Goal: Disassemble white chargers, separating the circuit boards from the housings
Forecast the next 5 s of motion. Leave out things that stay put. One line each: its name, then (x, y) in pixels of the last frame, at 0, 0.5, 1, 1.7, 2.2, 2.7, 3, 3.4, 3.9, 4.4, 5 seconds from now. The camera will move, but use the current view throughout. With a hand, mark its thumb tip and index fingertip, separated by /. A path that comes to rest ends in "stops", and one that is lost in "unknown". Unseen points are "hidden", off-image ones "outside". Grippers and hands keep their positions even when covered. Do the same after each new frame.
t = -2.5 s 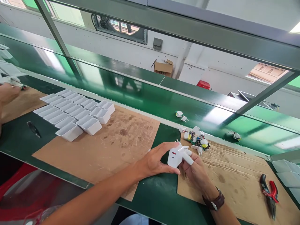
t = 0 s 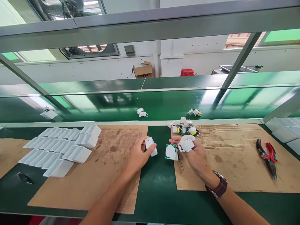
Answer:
white charger housing: (151, 146) (155, 159) (155, 159) (152, 159) (151, 157) (150, 161) (149, 162) (153, 163) (153, 161) stops
circuit board with wired plug cap: (174, 151) (170, 157) (167, 152) (170, 157) (169, 158) (167, 155) (166, 154) (165, 153) (164, 153) (165, 154) (165, 151)
left hand: (153, 143)/(150, 137) (164, 159)/(166, 157) (161, 157)/(161, 151) (160, 159)/(164, 158) (161, 162)/(161, 156) (157, 157)/(155, 155) (154, 157)/(156, 152) (154, 156)/(158, 152) (155, 156)/(157, 150) (156, 157)/(158, 152) (154, 154)/(157, 144)
right hand: (180, 140)/(178, 140) (179, 151)/(179, 150) (177, 151)/(174, 138) (175, 165)/(169, 142) (175, 159)/(167, 147) (174, 159)/(172, 142) (175, 160)/(175, 143) (175, 161)/(174, 145) (174, 161)/(171, 147) (174, 162)/(172, 146) (174, 159)/(173, 142)

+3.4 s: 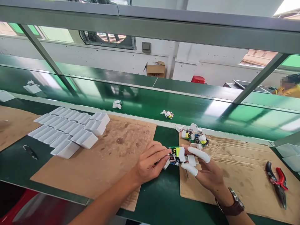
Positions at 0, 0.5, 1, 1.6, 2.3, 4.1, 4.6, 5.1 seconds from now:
circuit board with wired plug cap: (178, 156) (177, 155) (177, 156) (177, 153) (177, 152) (181, 153) (181, 151) (181, 149)
left hand: (166, 156)/(173, 153) (166, 155)/(171, 150) (166, 157)/(171, 153) (165, 153)/(171, 144) (165, 153)/(171, 142) (169, 172)/(167, 141) (171, 172)/(174, 150) (176, 173)/(171, 140)

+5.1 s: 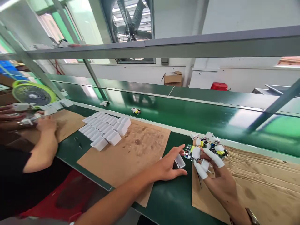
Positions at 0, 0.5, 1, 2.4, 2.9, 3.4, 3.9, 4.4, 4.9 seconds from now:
white charger housing: (180, 161) (176, 157) (175, 160) (176, 162) (176, 162) (176, 162) (180, 164) (181, 168) (181, 168)
circuit board with wired plug cap: (194, 154) (189, 159) (185, 162) (184, 163) (184, 163) (183, 163) (184, 165) (186, 168) (186, 168)
left hand: (188, 178)/(184, 145) (184, 170)/(175, 138) (182, 170)/(175, 137) (178, 167)/(182, 141) (179, 165)/(182, 141) (180, 165)/(182, 141) (185, 163)/(186, 152) (184, 173)/(183, 145) (184, 173)/(183, 145)
right hand: (198, 164)/(203, 149) (194, 168)/(195, 153) (192, 171)/(192, 157) (190, 172)/(188, 155) (191, 171)/(188, 154) (190, 171)/(187, 155) (189, 172)/(186, 158) (190, 178)/(187, 162) (189, 178)/(187, 161)

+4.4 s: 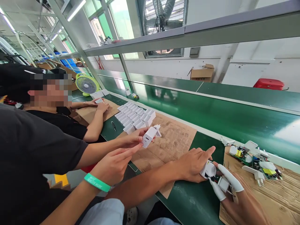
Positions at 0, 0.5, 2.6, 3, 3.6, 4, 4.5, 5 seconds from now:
white charger housing: (208, 170) (208, 170) (201, 156) stops
circuit board with wired plug cap: (213, 172) (213, 172) (206, 159) stops
left hand: (211, 177)/(216, 147) (211, 176)/(216, 147) outside (245, 218)/(255, 203) (244, 203)/(244, 212) (246, 208)/(247, 217) (214, 148)/(218, 144) (213, 167)/(216, 146)
right hand: (219, 184)/(218, 166) (217, 184)/(218, 166) outside outside outside outside outside (239, 215)/(243, 205)

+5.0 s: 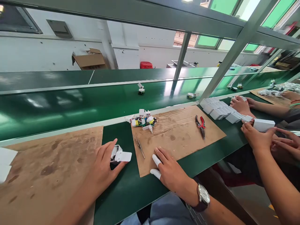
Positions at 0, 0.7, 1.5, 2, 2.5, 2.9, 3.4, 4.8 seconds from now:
white charger housing: (115, 156) (121, 161) (118, 162) (118, 161) (121, 162) (118, 158) (118, 158) (118, 166)
circuit board with wired plug cap: (120, 154) (119, 164) (114, 156) (123, 152) (125, 153) (124, 145) (114, 150) (116, 158)
left hand: (125, 158)/(118, 139) (125, 176)/(121, 142) (111, 177)/(95, 142) (120, 178)/(106, 154) (121, 178)/(107, 154) (103, 170)/(98, 149) (91, 154)/(88, 149) (103, 155)/(106, 157)
right hand: (154, 169)/(153, 160) (135, 162)/(127, 161) (124, 164)/(116, 167) (116, 156)/(114, 158) (117, 158)/(114, 159) (120, 158)/(122, 153) (127, 154)/(119, 151) unknown

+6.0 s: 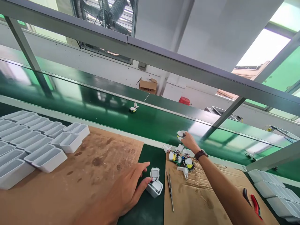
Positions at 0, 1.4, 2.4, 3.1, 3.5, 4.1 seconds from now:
white charger housing: (154, 187) (147, 172) (154, 183) (154, 180) (154, 183) (151, 174)
circuit board with wired plug cap: (155, 178) (159, 171) (155, 173) (158, 172) (161, 178) (167, 182)
metal tweezers: (170, 190) hidden (223, 195) (232, 201) (242, 218) hidden
circuit board with white pad and plug: (181, 135) (182, 155) stops
left hand: (146, 178)/(149, 164) (150, 172)/(145, 166) (151, 187)/(158, 178) (153, 186)/(157, 176) (153, 189)/(158, 179) (151, 174)/(147, 158)
right hand: (179, 135)/(180, 132) (165, 190)/(160, 185) (235, 213)/(232, 195) (216, 205)/(209, 193) (172, 194)/(166, 184) (167, 198)/(177, 176)

